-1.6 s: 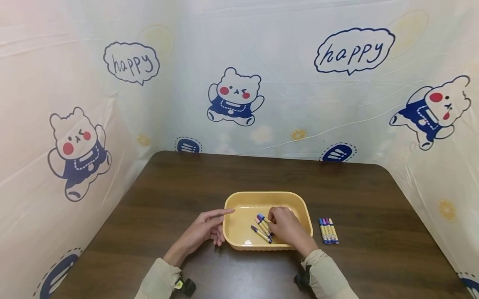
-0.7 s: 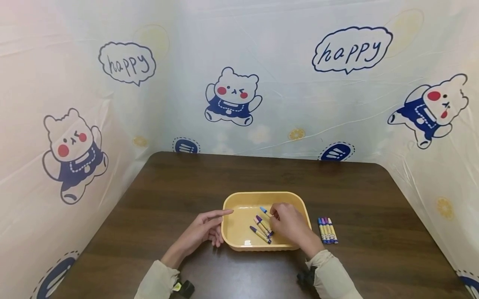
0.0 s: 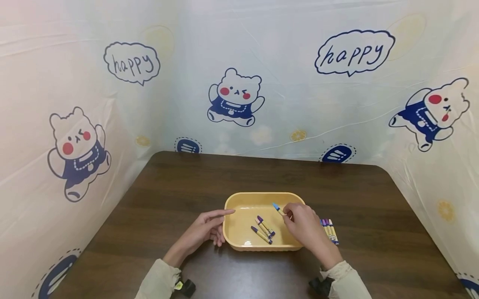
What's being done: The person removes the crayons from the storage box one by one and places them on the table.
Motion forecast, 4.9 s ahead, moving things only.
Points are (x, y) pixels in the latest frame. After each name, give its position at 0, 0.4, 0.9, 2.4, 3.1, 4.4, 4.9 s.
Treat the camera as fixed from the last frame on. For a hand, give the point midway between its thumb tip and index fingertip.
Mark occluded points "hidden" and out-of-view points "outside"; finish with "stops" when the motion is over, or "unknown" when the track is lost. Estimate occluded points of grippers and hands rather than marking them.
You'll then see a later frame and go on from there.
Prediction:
light blue crayon: (281, 213) (293, 214) (315, 213) (336, 231) stops
right hand: (277, 216) (290, 218) (310, 218) (333, 233) (333, 230) (266, 219) (258, 231)

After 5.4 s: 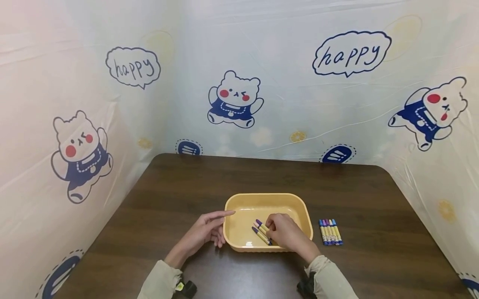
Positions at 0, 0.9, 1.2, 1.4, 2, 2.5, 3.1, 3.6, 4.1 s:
purple crayon: (264, 227) (263, 222) (265, 218) (268, 213) (293, 213) (332, 213) (344, 224) (340, 231) (339, 231)
right hand: (260, 232) (258, 225) (260, 223) (263, 219) (286, 219) (325, 218) (339, 229) (337, 236) (336, 234)

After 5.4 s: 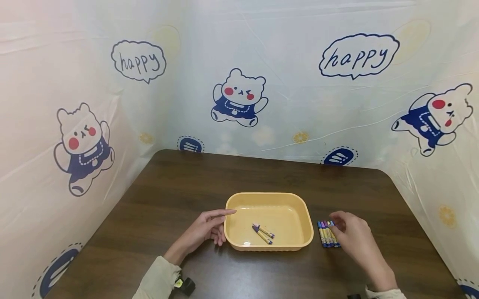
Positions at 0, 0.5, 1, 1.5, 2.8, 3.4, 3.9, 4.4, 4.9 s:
pale pink crayon: (265, 232) (265, 232) (265, 232) (263, 230) (267, 229) (268, 227) (271, 222) (280, 215) (293, 214)
right hand: (324, 223) (287, 213) (259, 228) (259, 233) (262, 232) (261, 230) (265, 224) (273, 218) (287, 219)

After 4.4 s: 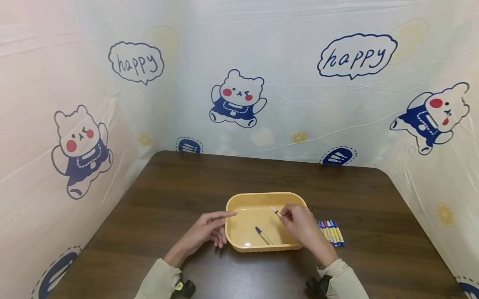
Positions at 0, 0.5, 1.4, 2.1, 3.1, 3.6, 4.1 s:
pale pink crayon: (280, 215) (292, 215) (332, 214) (342, 227) (342, 232) stops
right hand: (273, 218) (287, 219) (327, 218) (339, 230) (338, 228) (320, 216) (287, 212)

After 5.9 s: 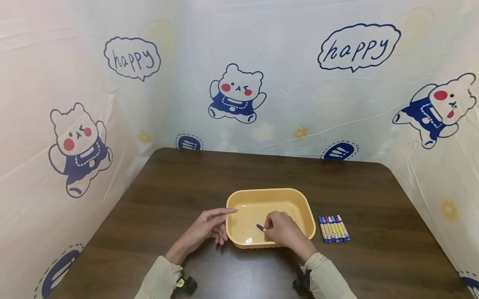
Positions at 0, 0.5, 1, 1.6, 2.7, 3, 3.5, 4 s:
dark blue crayon: (266, 231) (266, 230) (265, 220) (281, 211) (326, 207) (336, 211) (348, 216) (349, 221)
right hand: (261, 233) (259, 229) (257, 222) (272, 213) (319, 206) (328, 209) (341, 214) (342, 218)

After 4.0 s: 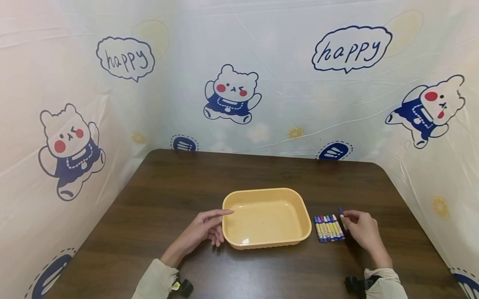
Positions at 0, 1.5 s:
right hand: (337, 218) (338, 227)

